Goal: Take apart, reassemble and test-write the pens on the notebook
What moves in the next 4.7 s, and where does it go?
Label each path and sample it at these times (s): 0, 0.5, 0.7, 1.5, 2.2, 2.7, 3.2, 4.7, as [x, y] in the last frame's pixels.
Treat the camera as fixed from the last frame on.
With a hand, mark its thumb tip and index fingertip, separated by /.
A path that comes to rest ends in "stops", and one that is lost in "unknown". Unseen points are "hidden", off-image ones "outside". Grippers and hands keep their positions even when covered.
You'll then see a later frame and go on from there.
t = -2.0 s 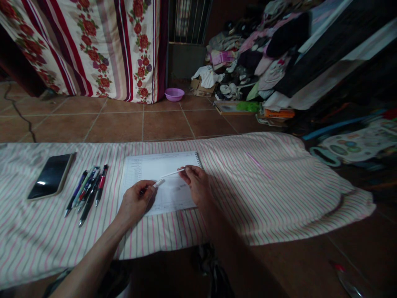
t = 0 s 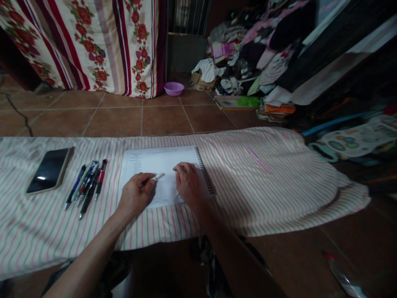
white pen barrel with red band: [152, 179] [153, 175] [155, 175] [142, 175] stops
left hand: [153, 181]/[155, 177] [149, 177]/[154, 173] [149, 179]/[155, 172] [179, 192]/[180, 189] [187, 195]/[190, 193] [184, 191]/[186, 192] [185, 191]/[187, 193] [182, 161]/[183, 163]
right hand: [177, 172]/[172, 170] [177, 173]/[173, 171] [177, 172]/[173, 171] [184, 168]/[177, 166] [192, 164]/[186, 160] [200, 165]/[198, 161] [191, 184]/[187, 183] [189, 186]/[188, 186]

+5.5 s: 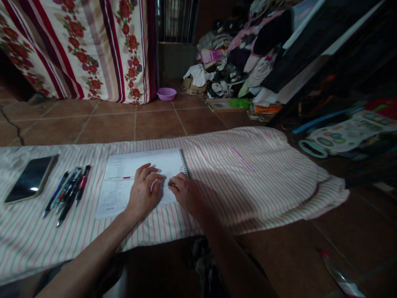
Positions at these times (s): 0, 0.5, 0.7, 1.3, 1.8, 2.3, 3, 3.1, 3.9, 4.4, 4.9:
left hand: [159, 180]/[164, 179] [162, 193]/[167, 188] [162, 193]/[167, 189] [162, 192]/[166, 188] [162, 191]/[166, 188] [162, 190]/[164, 187] [159, 187]/[161, 184] [158, 187]/[160, 184] [156, 188]/[157, 185] stops
right hand: [170, 187]/[170, 187] [176, 181]/[172, 182] [179, 179]/[173, 178] [187, 175]/[182, 172] [188, 170]/[182, 165] [185, 171]/[178, 169] [176, 181]/[172, 180] [174, 181]/[170, 179] [174, 179]/[171, 175] [174, 178]/[170, 172] [175, 175]/[171, 168]

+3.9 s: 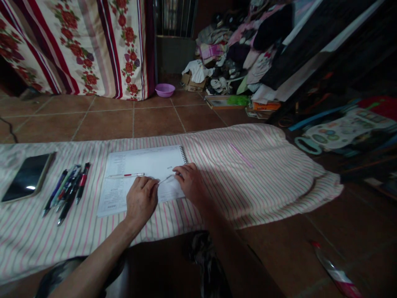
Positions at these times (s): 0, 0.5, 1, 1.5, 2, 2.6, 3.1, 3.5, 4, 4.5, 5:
white pen barrel with red band: [126, 175] [126, 175] [126, 175] [126, 175] [126, 175] [130, 172] [134, 176] [135, 175] [133, 172] [127, 173] [126, 177]
thin white ink refill: [165, 180] [165, 180] [164, 179] [162, 176] [159, 173] [157, 171] [159, 167] [158, 166] [158, 164] [164, 161] [163, 163]
left hand: [158, 185]/[159, 183] [156, 186]/[158, 183] [155, 185]/[157, 183] [153, 183]/[156, 180] [149, 181]/[153, 179] [135, 177]/[139, 172] [129, 176]/[134, 173] [130, 176]/[134, 173] [126, 174]/[132, 171] [125, 174]/[127, 170] [127, 179]/[127, 174]
right hand: [175, 176]/[172, 173] [175, 175]/[171, 169] [176, 172]/[173, 165] [175, 168]/[172, 165] [164, 171]/[165, 175] [160, 165]/[159, 171] [164, 161]/[162, 166] [162, 161]/[161, 166] [164, 159]/[162, 162] [172, 156]/[168, 161] [171, 157]/[168, 161]

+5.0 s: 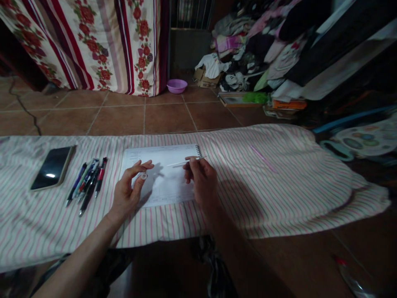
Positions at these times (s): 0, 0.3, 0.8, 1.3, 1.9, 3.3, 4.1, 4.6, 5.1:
white pen barrel with red band: [143, 175] [143, 176] [143, 173] [144, 173] [147, 173] [149, 173] [153, 174] stops
thin white ink refill: [183, 163] [183, 163] [187, 164] [182, 169] [176, 173] [169, 172] [169, 172] [165, 171] [165, 169]
left hand: [146, 177]/[147, 172] [145, 177]/[146, 174] [145, 175]/[145, 171] [146, 174]/[146, 170] [148, 174]/[148, 170] [151, 176]/[154, 170] [153, 178]/[157, 174] stops
right hand: [192, 158]/[187, 161] [192, 158]/[187, 162] [193, 162]/[187, 163] [191, 169]/[186, 168] [184, 175]/[179, 174] [178, 175]/[174, 174] [170, 174]/[166, 171] [165, 175]/[162, 170] [167, 173]/[166, 166]

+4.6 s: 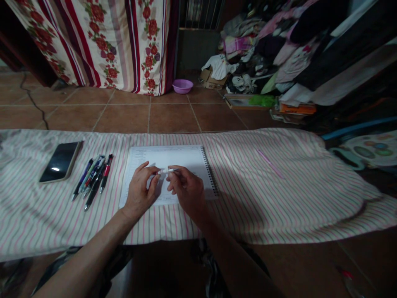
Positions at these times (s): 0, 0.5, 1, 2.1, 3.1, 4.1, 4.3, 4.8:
small pen tip cone: hidden hidden hidden hidden [198, 169] [194, 168] [193, 174] [191, 175]
right hand: [171, 175]/[168, 170] [173, 173]/[171, 166] [174, 172]/[172, 169] [190, 166]/[189, 162] [200, 172]/[196, 170] [195, 170]/[193, 170] [193, 176]/[193, 176] [192, 178]/[191, 178]

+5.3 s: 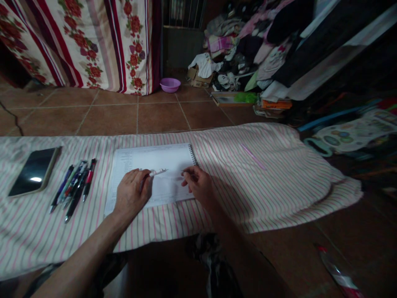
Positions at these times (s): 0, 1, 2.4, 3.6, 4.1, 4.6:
white pen barrel with red band: [152, 173] [153, 173] [145, 175] [147, 176] [143, 177] [139, 180]
small pen tip cone: [184, 172] [193, 168] [160, 172] [159, 172] [161, 169] [158, 172]
left hand: [150, 179]/[151, 174] [151, 180]/[151, 174] [142, 182]/[145, 176] [145, 183]/[148, 176] [155, 186]/[159, 181] [149, 178]/[149, 177]
right hand: [184, 173]/[184, 173] [194, 168]/[195, 167] [161, 170]/[162, 166] [158, 172]/[162, 166] [160, 168]/[162, 164] [158, 172]/[160, 165]

